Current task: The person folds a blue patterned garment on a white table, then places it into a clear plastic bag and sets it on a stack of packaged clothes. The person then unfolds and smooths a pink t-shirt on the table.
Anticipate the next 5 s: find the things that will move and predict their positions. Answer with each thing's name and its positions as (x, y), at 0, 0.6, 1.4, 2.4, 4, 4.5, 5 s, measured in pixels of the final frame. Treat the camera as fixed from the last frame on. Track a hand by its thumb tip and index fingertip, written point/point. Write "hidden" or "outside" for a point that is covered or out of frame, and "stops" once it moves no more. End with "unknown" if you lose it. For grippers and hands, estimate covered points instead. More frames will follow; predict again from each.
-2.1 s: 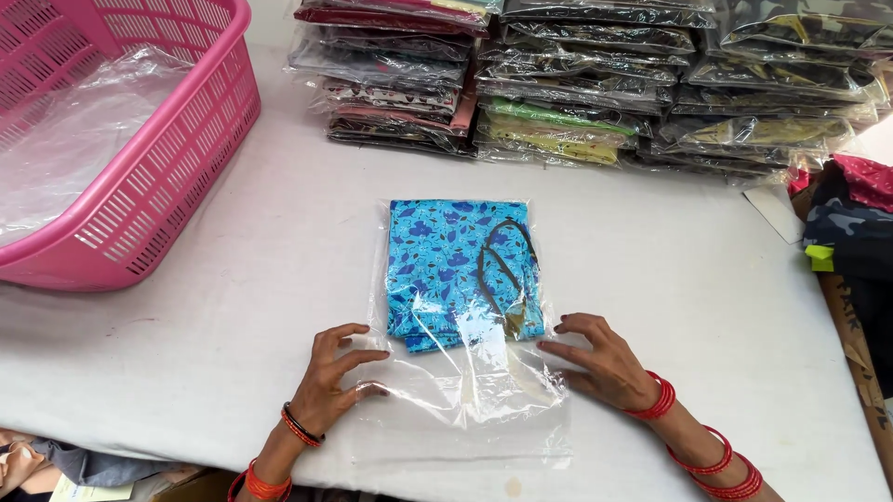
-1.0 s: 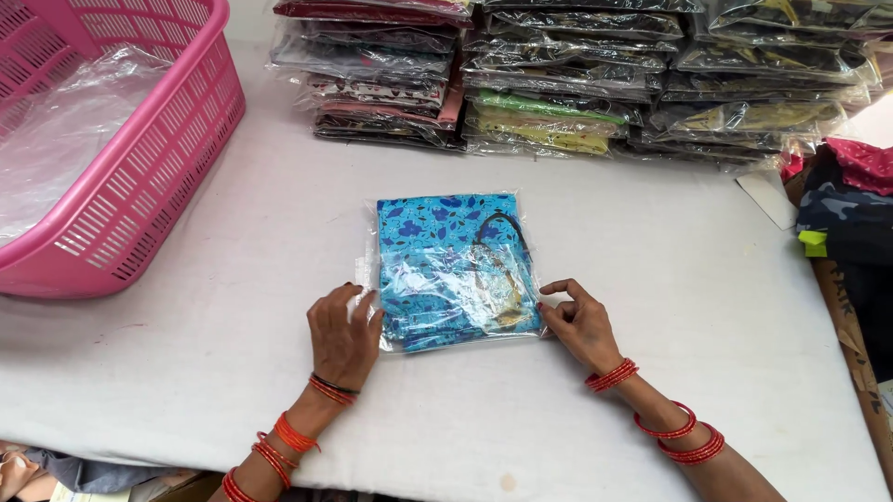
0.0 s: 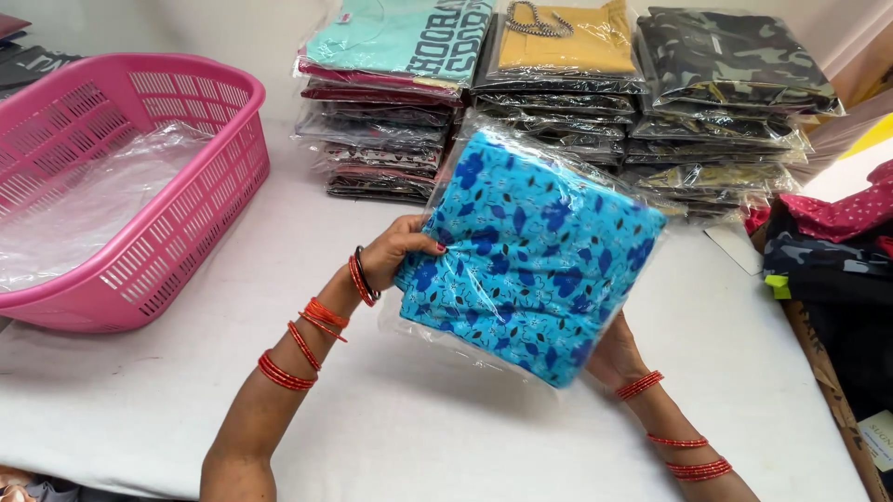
blue floral garment in clear plastic bag: (527, 258) (494, 308) (478, 199) outside (430, 29) stops
left hand: (440, 268)/(464, 255) (439, 308)/(437, 294) (406, 239)/(414, 184) (336, 50)/(311, 21) unknown
right hand: (612, 299)/(571, 286) (567, 328)/(568, 303) (555, 254)/(567, 189) (461, 74)/(469, 32) (653, 294)/(654, 270) unknown

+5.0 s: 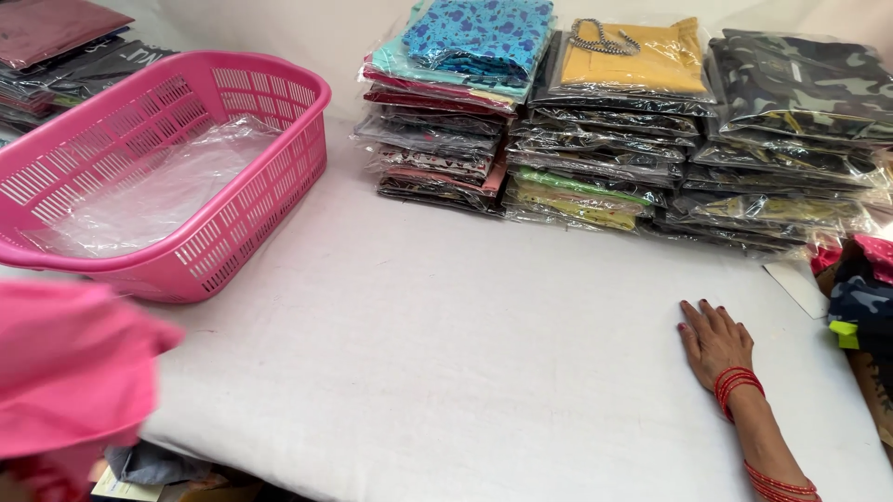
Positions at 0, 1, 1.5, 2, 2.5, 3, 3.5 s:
pink printed t-shirt: (70, 374) (450, 374) (448, 383) (477, 248) (543, 293) (491, 308) (554, 303)
left hand: (41, 305)/(59, 261) (412, 356)/(418, 327) (268, 415)/(256, 406) (231, 133)/(225, 136) (527, 150)/(519, 114) (617, 67)/(610, 39) outside/(823, 11)
right hand: (683, 327)/(687, 302) (723, 317)/(733, 275) (660, 327)/(676, 293) outside outside (632, 259)/(673, 224) (580, 323)/(620, 276)

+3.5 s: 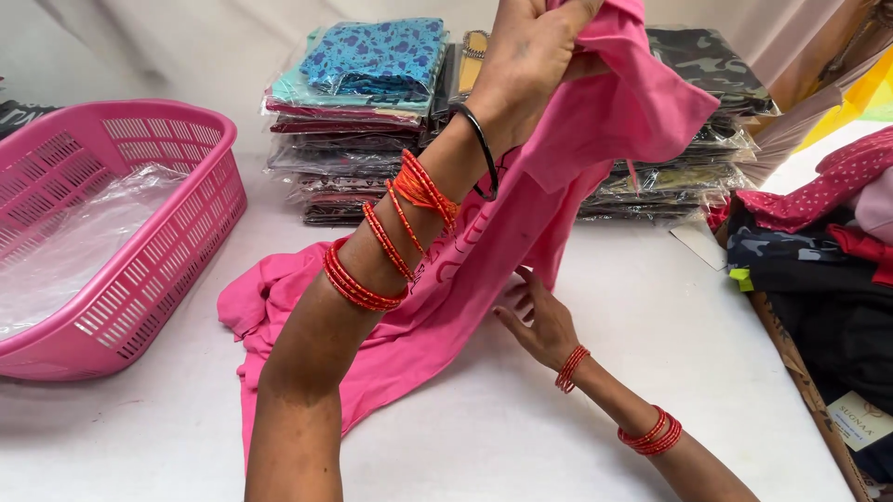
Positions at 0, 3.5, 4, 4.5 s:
pink printed t-shirt: (453, 286) (518, 380) (511, 376) (516, 364)
left hand: outside/(604, 5) (204, 490)/(211, 437) (338, 251)/(354, 224) (357, 245)/(367, 238)

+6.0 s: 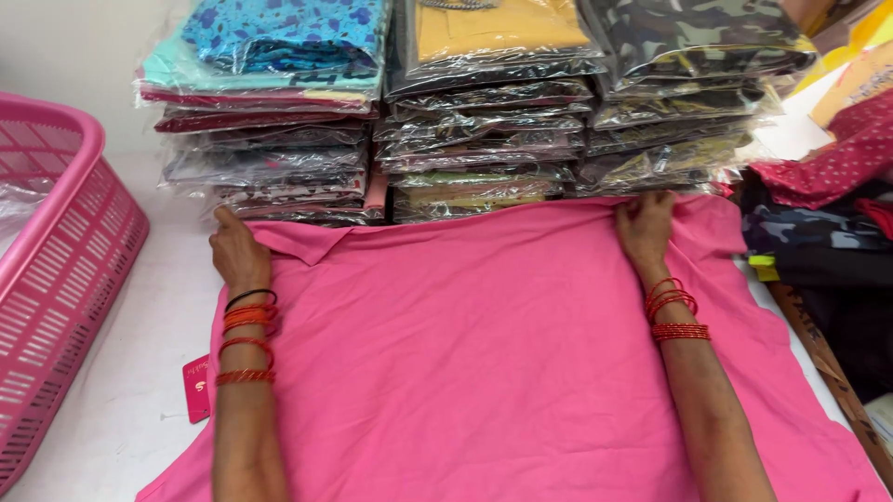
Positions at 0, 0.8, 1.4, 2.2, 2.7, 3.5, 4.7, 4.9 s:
pink printed t-shirt: (481, 370) (484, 360) (483, 360) (480, 358) (475, 373) (480, 386) (501, 408) (495, 397)
left hand: (244, 243)/(226, 217) (266, 254)/(253, 239) (268, 250)/(234, 241) (272, 258)/(266, 248) (232, 309)/(212, 284) (261, 499)/(234, 444) outside outside
right hand: (625, 204)/(648, 197) (682, 194)/(707, 177) (670, 210)/(696, 194) (658, 231)/(697, 218) (703, 274)/(738, 253) (743, 454)/(785, 414) outside/(519, 491) outside

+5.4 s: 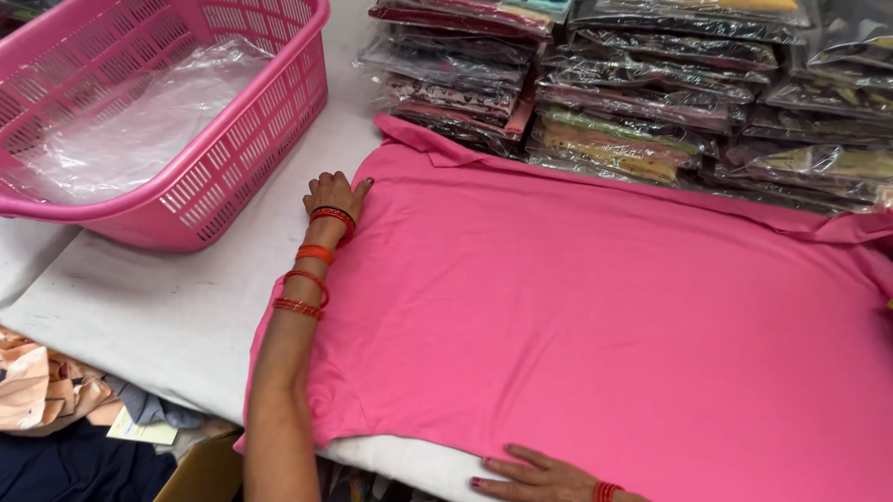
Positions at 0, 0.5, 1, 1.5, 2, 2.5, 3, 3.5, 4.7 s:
pink printed t-shirt: (572, 335) (574, 330) (567, 329) (558, 339) (565, 329) (565, 333) (571, 329) (591, 341) (547, 324)
left hand: (371, 184)/(350, 183) (346, 174)/(344, 164) (426, 204)/(417, 172) (372, 168)/(365, 146) (517, 210)/(522, 180) (474, 181)/(478, 159) (402, 304)/(404, 264) (402, 340)/(391, 291) (304, 370)/(309, 336)
right hand: (520, 498)/(483, 476) (536, 422)/(527, 374) (639, 338)/(643, 291) (828, 309)/(858, 293) (624, 245)/(632, 213) (821, 254)/(851, 249) (812, 415)/(854, 389) (727, 423)/(774, 377) outside

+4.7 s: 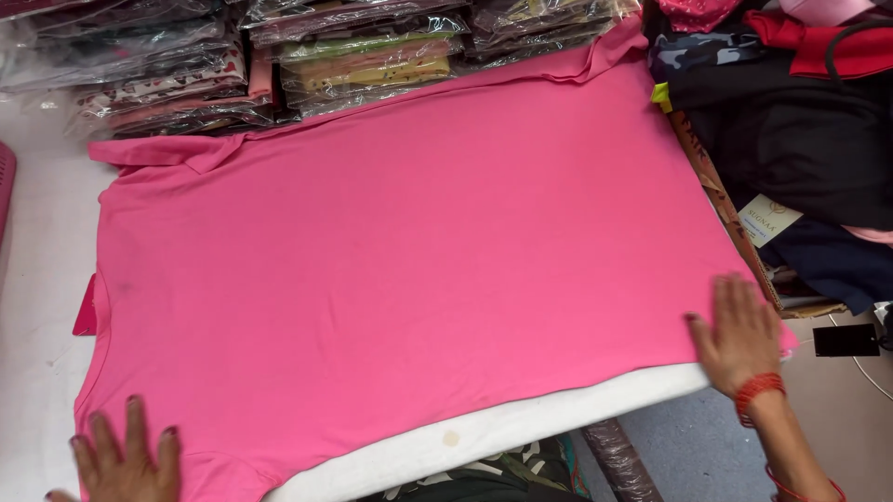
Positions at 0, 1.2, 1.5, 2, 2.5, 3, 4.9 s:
pink printed t-shirt: (405, 265) (421, 276) (411, 268) (412, 266) (408, 270) (396, 266) (405, 270)
left hand: (194, 448)/(179, 412) (456, 243)/(461, 219) (607, 126)/(611, 102) (637, 65)/(616, 41) (637, 27)/(642, 17) (572, 34)/(572, 38) (625, 28)/outside
right hand: (675, 322)/(703, 275) (765, 336)/(794, 332) (757, 340)/(774, 333) (741, 349)/(754, 348) (775, 361)/(786, 358) (781, 399)/(791, 393) unknown

